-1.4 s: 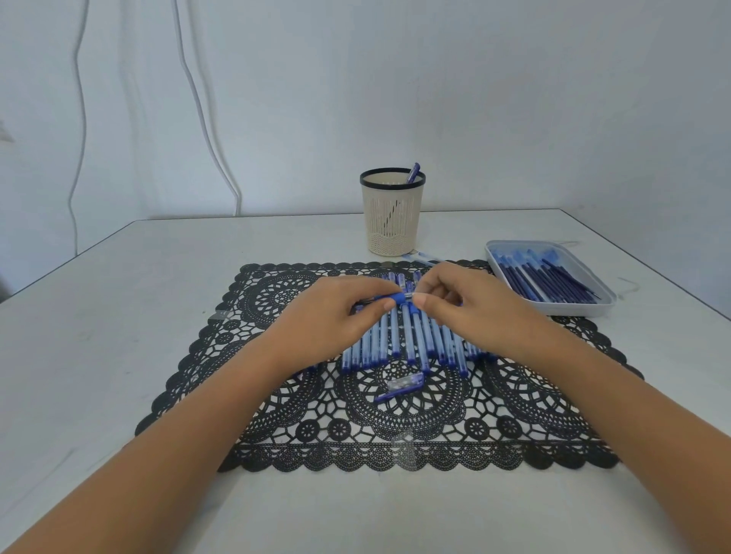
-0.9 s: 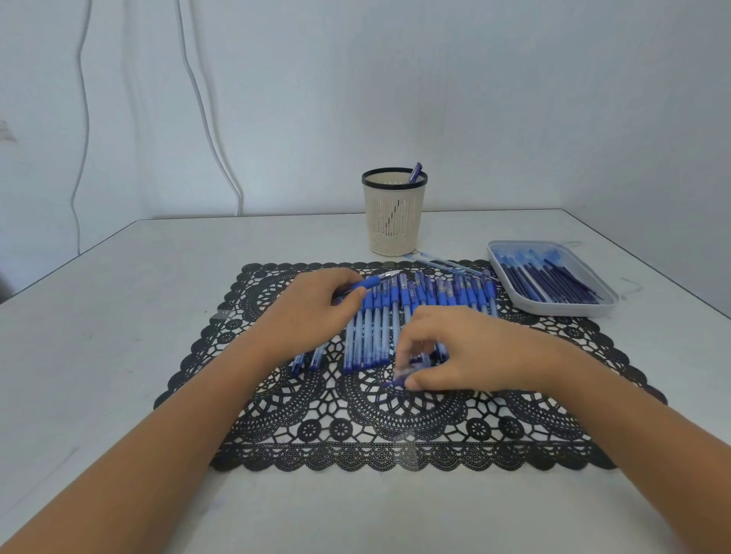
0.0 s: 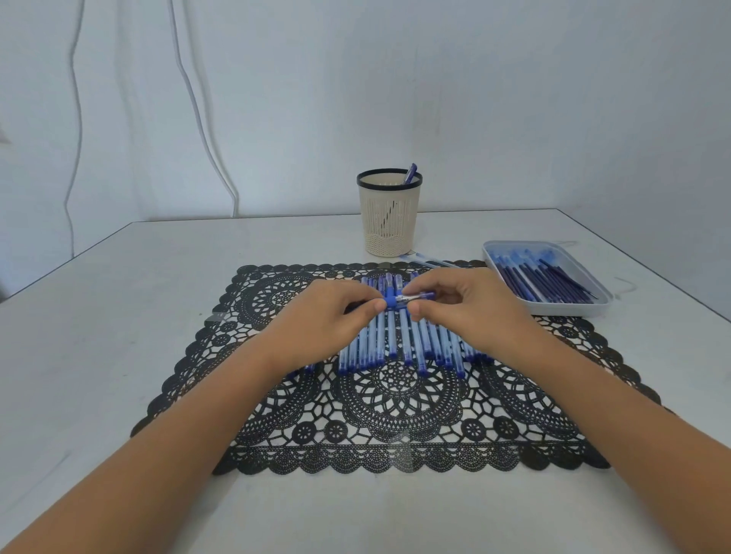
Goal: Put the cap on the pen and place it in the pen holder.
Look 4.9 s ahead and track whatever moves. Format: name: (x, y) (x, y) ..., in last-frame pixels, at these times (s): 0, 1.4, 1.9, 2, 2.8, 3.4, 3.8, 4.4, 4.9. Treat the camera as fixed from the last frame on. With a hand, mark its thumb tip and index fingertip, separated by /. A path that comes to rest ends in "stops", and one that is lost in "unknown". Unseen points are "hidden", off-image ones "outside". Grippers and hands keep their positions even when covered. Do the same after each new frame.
blue gel pen: (365, 305) (399, 170) (408, 177) stops
clear pen cap with blue clip: (416, 297) (400, 143) (410, 171) stops
blue gel pen: (303, 335) (303, 335) (303, 335) (303, 335) (337, 296) (361, 311) (358, 308) (323, 298) (339, 307)
clear pen cap with blue clip: hidden hidden (315, 292) (315, 292) (381, 282) (403, 305) (399, 301) (404, 321) (390, 376)
silver pen tip cone: hidden hidden hidden hidden hidden hidden hidden (363, 287) (377, 299)
left hand: (386, 297)/(379, 314) (398, 176)/(402, 178) (345, 211)/(348, 215) (331, 254)/(330, 257) (361, 290)/(364, 278) (395, 309)/(398, 303) (395, 306)/(401, 293) (348, 284)/(346, 284) (355, 304)/(358, 296)
right hand: (404, 306)/(398, 295) (430, 298)/(423, 275) (430, 298)/(425, 275) (431, 299)/(425, 276) (426, 279)/(413, 256) (398, 306)/(391, 305) (404, 303)/(399, 297) (398, 319)/(392, 316) (389, 395)/(378, 367)

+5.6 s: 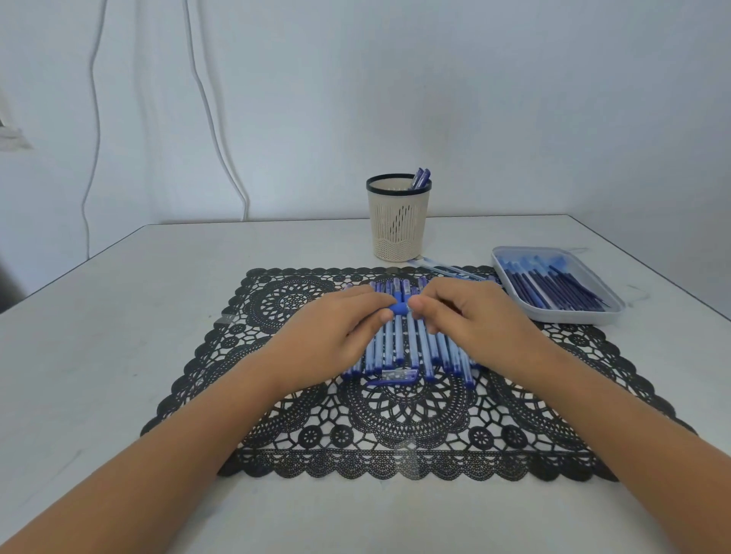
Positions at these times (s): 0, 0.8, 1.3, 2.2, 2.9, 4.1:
blue gel pen: (370, 314) (363, 316) (361, 316) (346, 313) (328, 305) (338, 312)
silver pen tip cone: (398, 306) (416, 307) (414, 308) (409, 330) hidden hidden
empty pale pen refill: hidden hidden hidden (390, 304) (454, 265) (446, 269)
left hand: (397, 308)/(402, 306) (392, 308)/(399, 305) (384, 310)/(393, 310) (372, 303)/(380, 298) (354, 294)/(361, 285) (358, 301)/(364, 287)
right hand: (408, 297)/(414, 319) (397, 317)/(401, 304) (406, 310)/(403, 307) (410, 325)/(396, 329) (497, 253)/(493, 261) (553, 290)/(564, 292)

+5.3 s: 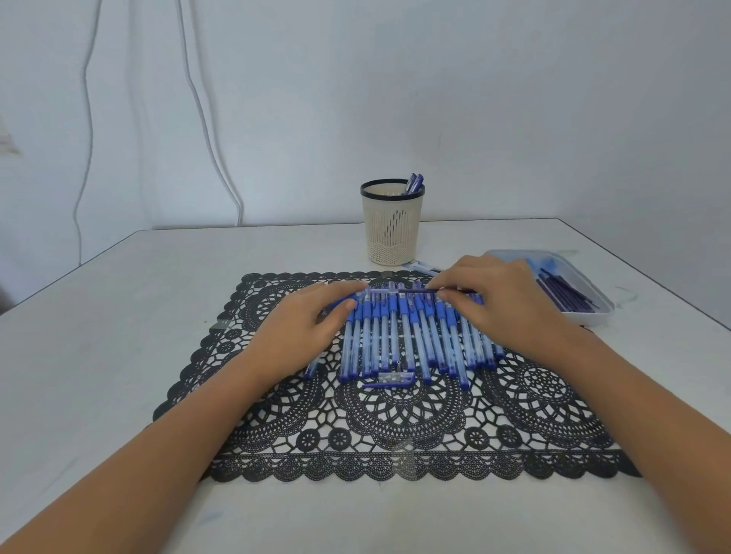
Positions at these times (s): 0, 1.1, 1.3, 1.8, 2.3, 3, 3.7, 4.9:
blue gel pen: (329, 307) (340, 314) (350, 317) (340, 315) (344, 315) (359, 321) (362, 324) (364, 327)
silver pen tip cone: hidden hidden hidden (394, 366) (411, 296) (404, 311) (410, 315) (407, 320)
dark blue ink refill: (420, 290) (394, 302) (374, 310) (367, 306) (372, 307) hidden hidden hidden
left hand: (355, 301)/(372, 278) (371, 308)/(380, 296) (379, 314)/(388, 302) (368, 310)/(375, 296) (373, 310)/(379, 297) (392, 317)/(395, 306) (395, 321)/(401, 311) (399, 322)/(396, 322)
right hand: (437, 291)/(423, 287) (429, 294)/(421, 292) (403, 308)/(382, 287) (392, 361)/(380, 361) (413, 295)/(406, 291) (404, 292)/(405, 321) (396, 313)/(399, 314) (396, 324)/(402, 329)

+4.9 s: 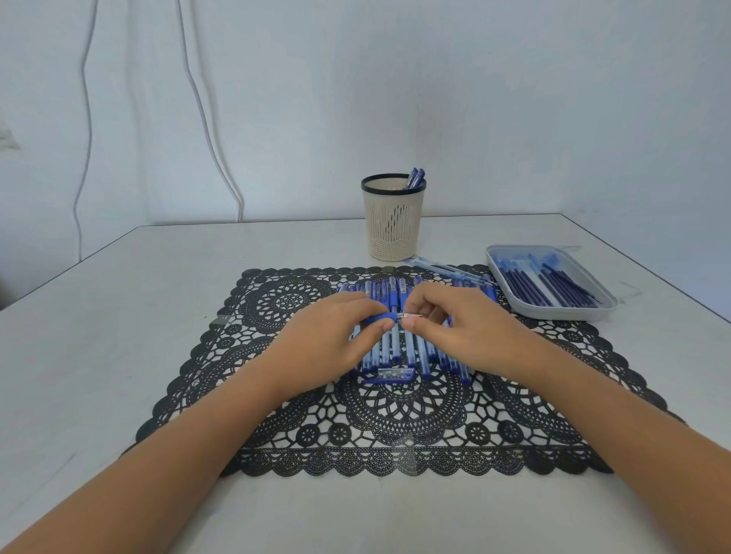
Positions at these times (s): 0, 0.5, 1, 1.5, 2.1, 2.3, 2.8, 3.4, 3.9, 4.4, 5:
blue gel pen: (364, 322) (339, 306) (347, 313) (356, 316) (356, 323) (362, 310) (349, 126) (417, 182) stops
clear pen cap with blue clip: (392, 375) (390, 376) (427, 298) (413, 304) (399, 315) (404, 297) (340, 73) (420, 172) stops
silver pen tip cone: (408, 315) (381, 291) (392, 302) (397, 309) hidden hidden hidden hidden hidden hidden hidden
blue gel pen: hidden hidden hidden hidden hidden hidden (340, 331) (340, 331) (340, 331) (323, 337) (361, 312)
clear pen cap with blue clip: hidden hidden hidden hidden hidden hidden (343, 295) (343, 295) (343, 295) (339, 300) (406, 301)
left hand: (400, 317)/(397, 317) (365, 300)/(367, 294) (371, 310)/(374, 308) (377, 315)/(383, 308) (386, 322)/(385, 334) (388, 309)/(395, 315) (349, 106)/(351, 102) (390, 166)/(388, 161) (342, 293)/(336, 299) (336, 312)/(324, 327) (381, 311)/(388, 294)
right hand: (397, 319)/(403, 324) (385, 360)/(390, 353) (417, 306)/(417, 303) (409, 308)/(404, 307) (396, 316)/(387, 313) (399, 303)/(387, 291) (432, 303)/(426, 282) (434, 299)/(427, 279) (434, 300)/(426, 280) (435, 299)/(425, 283) (396, 314)/(388, 287)

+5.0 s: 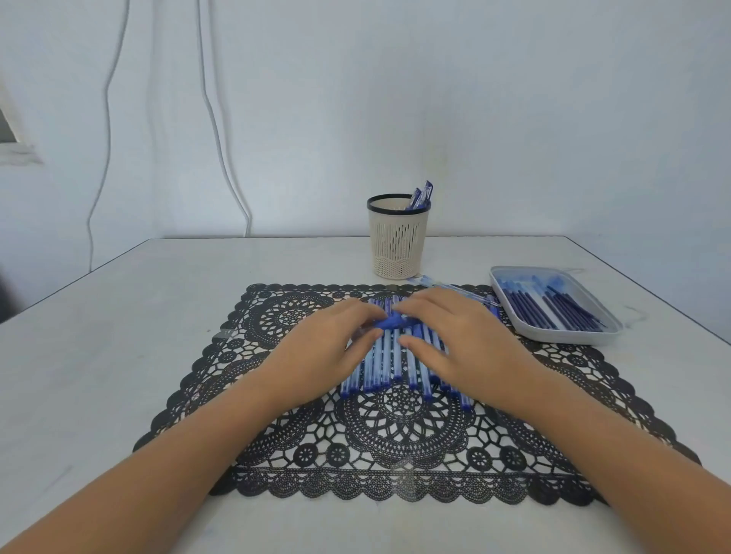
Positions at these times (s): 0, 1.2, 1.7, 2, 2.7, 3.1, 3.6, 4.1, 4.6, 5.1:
blue gel pen: (363, 330) (341, 324) (354, 329) (364, 336) (361, 335) (362, 336) (353, 330) (340, 328) (340, 328) (348, 329)
clear pen cap with blue clip: (409, 321) (389, 392) (392, 400) stops
silver pen tip cone: hidden (388, 313) (398, 320) (402, 322) (413, 327) (409, 330) (421, 319) (437, 309) (393, 382) hidden
left hand: (383, 330)/(390, 313) (357, 324)/(358, 312) (370, 327)/(373, 316) (390, 335)/(393, 326) (384, 332)/(390, 324) (385, 334)/(392, 326) (374, 325)/(382, 320) (362, 322)/(370, 314) (361, 321)/(366, 315) (369, 324)/(375, 319)
right hand: (398, 333)/(391, 306) (368, 397)/(344, 385) (403, 315)/(405, 312) (405, 314)/(410, 343) (400, 328)/(408, 327) (404, 319)/(407, 330) (409, 325)/(410, 316) (426, 310)/(424, 306) (394, 375)/(375, 375) (412, 314)/(402, 289)

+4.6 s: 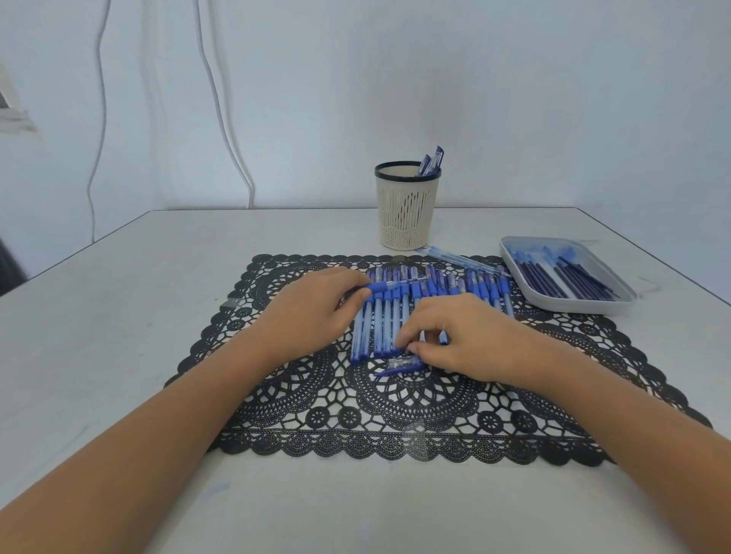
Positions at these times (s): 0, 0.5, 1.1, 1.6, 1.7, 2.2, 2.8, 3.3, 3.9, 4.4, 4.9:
blue gel pen: (348, 295) (357, 296) (333, 288) (338, 293) (339, 293) (340, 294) (339, 292) (339, 291) (338, 286) (338, 287) (355, 290)
empty pale pen refill: (405, 282) (417, 285) (473, 240) (466, 250) stops
dark blue ink refill: hidden hidden hidden hidden hidden (557, 270) (476, 244) (434, 273) (432, 270) (430, 277) (408, 281)
left hand: (370, 288)/(375, 283) (379, 291)/(385, 286) (354, 281)/(359, 271) (359, 286)/(364, 274) (360, 286)/(365, 274) (363, 288)/(365, 274) (359, 285)/(364, 274) (362, 285)/(366, 272) (359, 278)/(366, 268) (361, 281)/(363, 270) (381, 287)/(384, 279)
right hand: (404, 341)/(384, 342) (423, 280)/(413, 255) (513, 237)/(504, 250) (505, 248)/(508, 248) (536, 244)/(532, 247) (558, 281)/(567, 288) (485, 249)/(483, 247) (452, 272)/(442, 270) (452, 271)/(443, 269) (450, 275)/(437, 274) (441, 271)/(437, 257)

